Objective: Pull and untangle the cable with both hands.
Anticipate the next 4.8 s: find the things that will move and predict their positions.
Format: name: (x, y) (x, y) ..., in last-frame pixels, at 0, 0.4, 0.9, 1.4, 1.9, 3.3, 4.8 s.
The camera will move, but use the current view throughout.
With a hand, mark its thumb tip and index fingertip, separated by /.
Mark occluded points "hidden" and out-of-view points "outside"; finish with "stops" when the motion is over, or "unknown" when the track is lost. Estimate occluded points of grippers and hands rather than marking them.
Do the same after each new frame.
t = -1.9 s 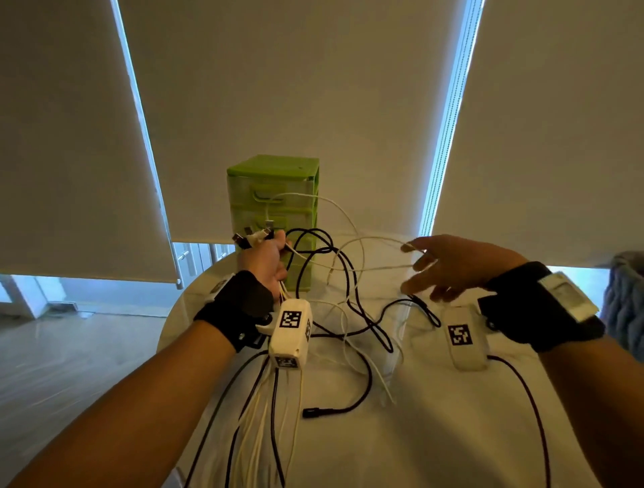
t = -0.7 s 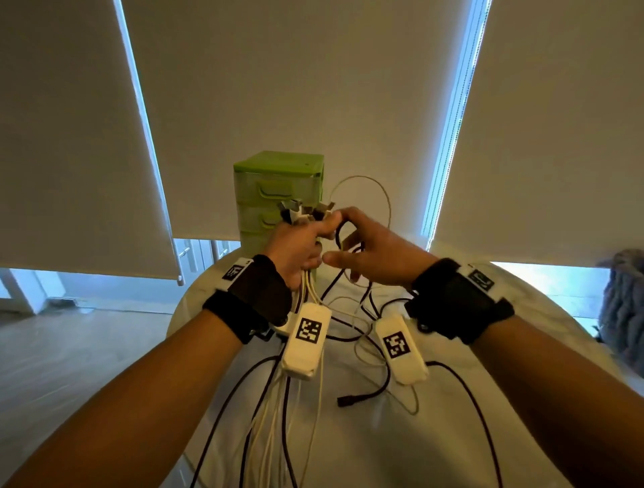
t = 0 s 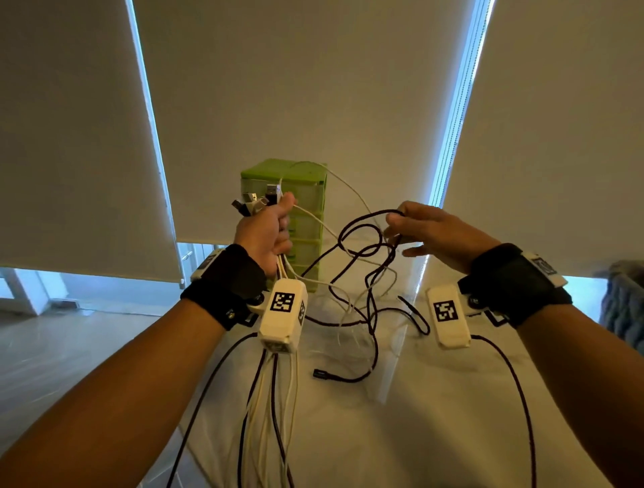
bundle of white and black cables: (282, 270) (260, 262) (220, 262) (263, 281) (386, 290) (318, 292) (345, 270)
black cable: (370, 277) (366, 278) (435, 281) (432, 295) (447, 287) (396, 276) (404, 331)
thin white cable: (337, 236) (324, 253) (331, 292) (351, 319) (411, 221) (362, 262) (361, 188)
left hand: (290, 196)/(294, 205) (253, 194)/(258, 203) (216, 183)/(234, 194) (280, 212)/(293, 223) (409, 307)/(406, 305) (324, 229)/(335, 240) (342, 237)/(369, 238)
right hand: (386, 218)/(382, 227) (396, 253)/(416, 254) (462, 234)/(466, 231) (470, 235)/(453, 237) (475, 211)/(456, 212) (422, 257)/(419, 257) (357, 245)/(353, 260)

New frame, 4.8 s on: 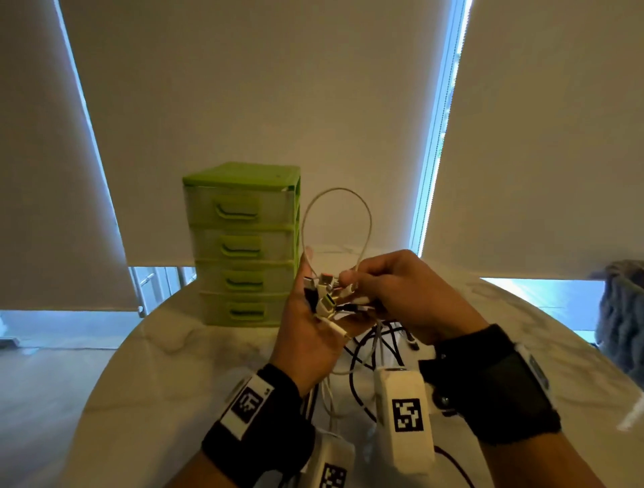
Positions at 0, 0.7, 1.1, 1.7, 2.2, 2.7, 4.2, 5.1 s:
bundle of white and black cables: (326, 307) (269, 347) (304, 357) outside outside outside outside outside
thin white cable: (342, 191) (339, 289) (408, 279) outside hidden outside outside (621, 473)
left hand: (320, 261)/(357, 260) (270, 253)/(274, 248) (364, 258)/(374, 240) (436, 247)/(484, 299) outside (278, 67)/(318, 147) (342, 384)/(339, 385) (300, 326)/(300, 328)
right hand: (341, 272)/(336, 293) (419, 305)/(417, 292) (405, 298)/(387, 265) outside outside outside outside outside

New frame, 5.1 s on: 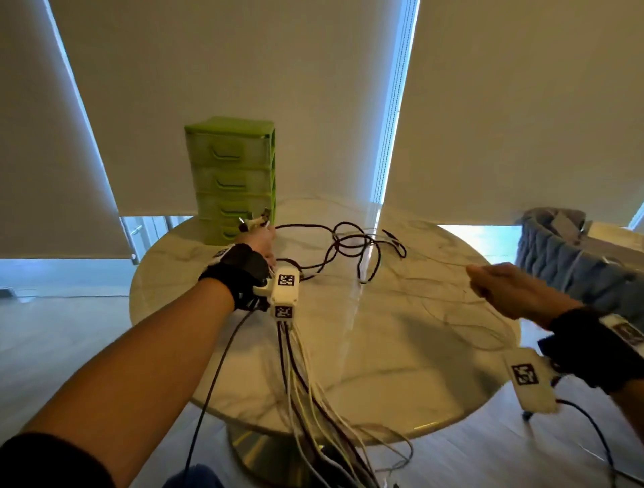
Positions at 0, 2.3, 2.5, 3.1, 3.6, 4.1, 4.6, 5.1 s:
bundle of white and black cables: (292, 347) (306, 350) (307, 352) (309, 351) (312, 339) (289, 317) (338, 359) (467, 386)
black cable: (347, 244) (347, 244) (347, 244) (335, 246) (325, 261) stops
thin white cable: (448, 292) (420, 297) (399, 297) (389, 316) (388, 325) (396, 309) (469, 339) (550, 463)
left hand: (276, 229)/(276, 236) (262, 220)/(260, 232) (274, 201)/(271, 219) (330, 206)/(328, 202) (350, 219)/(352, 214) (284, 173)/(293, 194) (381, 174)/(380, 204) (505, 270)/(485, 305)
right hand: (467, 260)/(479, 290) (496, 277)/(510, 269) (432, 226)/(441, 177) (355, 200)/(359, 215) (359, 179)/(348, 174) (436, 297)/(463, 316) (462, 309)/(455, 281) (505, 369)/(470, 329)

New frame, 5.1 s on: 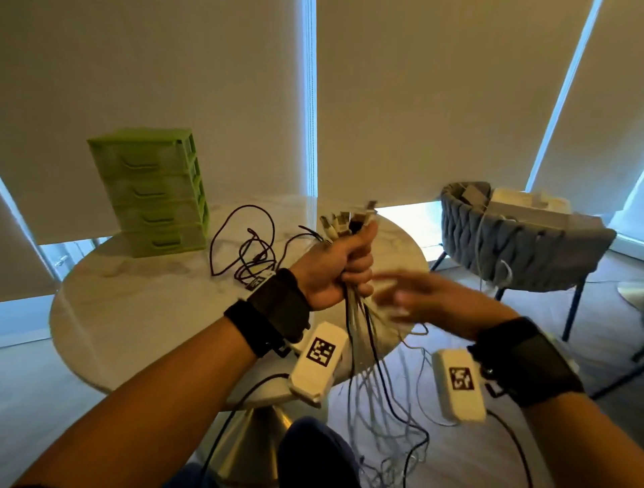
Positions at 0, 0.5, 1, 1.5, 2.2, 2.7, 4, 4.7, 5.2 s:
bundle of white and black cables: (358, 322) (374, 328) (381, 315) (411, 297) (443, 331) (498, 313) (381, 311) (328, 290) (268, 272)
black cable: (252, 254) (252, 254) (252, 254) (252, 254) (252, 254) (252, 254) (252, 254) (252, 254) (267, 239)
left hand: (377, 225)/(360, 253) (395, 266)/(403, 274) (408, 243)/(400, 256) (422, 224)/(396, 243) (482, 310)/(461, 310) (478, 280)/(467, 282) (387, 270)/(392, 273) (326, 230)/(322, 234) (234, 209)/(244, 200)
right hand: (383, 302)/(367, 281) (351, 210)/(353, 253) (435, 227)/(400, 213) (392, 304)/(404, 321) (452, 341)/(473, 356) (469, 343)/(482, 376) (353, 226)/(356, 241) (286, 184)/(286, 210) (281, 236)/(277, 235)

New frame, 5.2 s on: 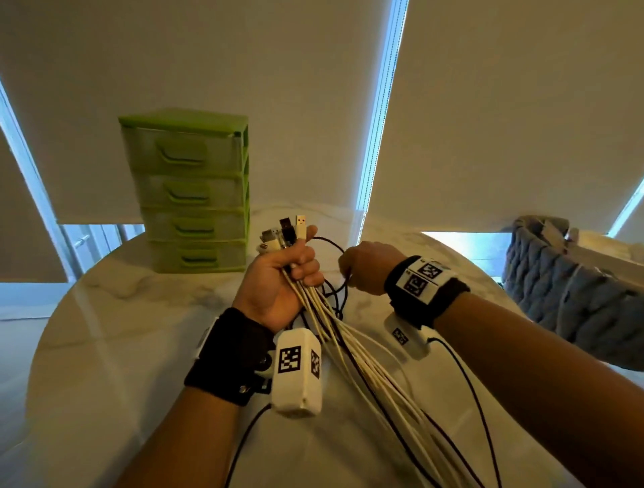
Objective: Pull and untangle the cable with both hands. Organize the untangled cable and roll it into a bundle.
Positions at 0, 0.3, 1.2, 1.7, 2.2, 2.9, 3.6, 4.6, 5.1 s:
bundle of white and black cables: (342, 342) (341, 332) (331, 333) (327, 339) (324, 345) (325, 343) (326, 334) (341, 335) (374, 346)
black cable: (335, 282) (352, 266) (339, 298) (339, 298) (339, 298) (348, 288) (340, 273) (357, 304) (275, 309)
left hand: (306, 242)/(319, 229) (302, 247)/(307, 235) (329, 247)/(330, 260) unknown
right hand: (349, 274)/(341, 271) (405, 233)/(388, 239) (290, 217)/(294, 237) (276, 248)/(264, 261) (293, 229)/(284, 256) (387, 303)/(388, 301) (360, 287)/(340, 287) (314, 230)/(311, 247) (333, 314)/(326, 269)

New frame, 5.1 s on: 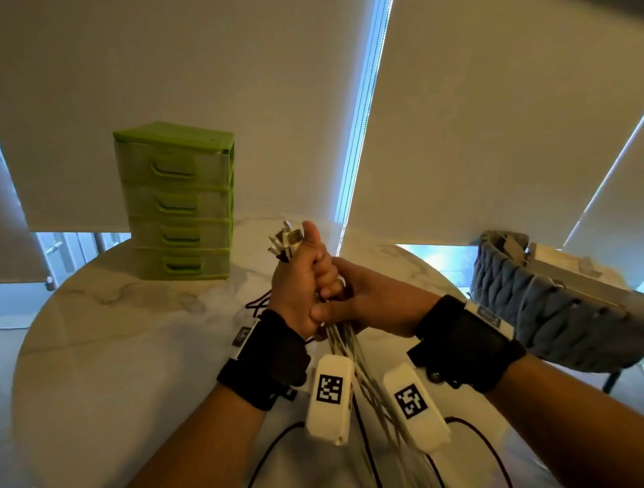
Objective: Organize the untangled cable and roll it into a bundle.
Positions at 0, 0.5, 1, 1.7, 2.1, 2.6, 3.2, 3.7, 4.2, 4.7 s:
bundle of white and black cables: (344, 342) (444, 382) (541, 467) outside outside (587, 357) (606, 384) (552, 370) (541, 401) (562, 450)
black cable: (260, 304) (445, 458) outside outside outside outside outside hidden hidden hidden
left hand: (308, 222)/(313, 265) (373, 187)/(365, 234) (569, 273)/(540, 305) outside outside (581, 368)/(567, 369) (574, 371)/(563, 350) (621, 282)/(617, 294) (585, 280)/(573, 308) (588, 334)/(576, 357)
right hand: (310, 314)/(304, 275) outside outside outside (613, 471)/outside (538, 455)/(553, 476) (578, 477)/(580, 436) (522, 388)/(509, 332) (513, 441)/(545, 478) (520, 414)/(520, 366)

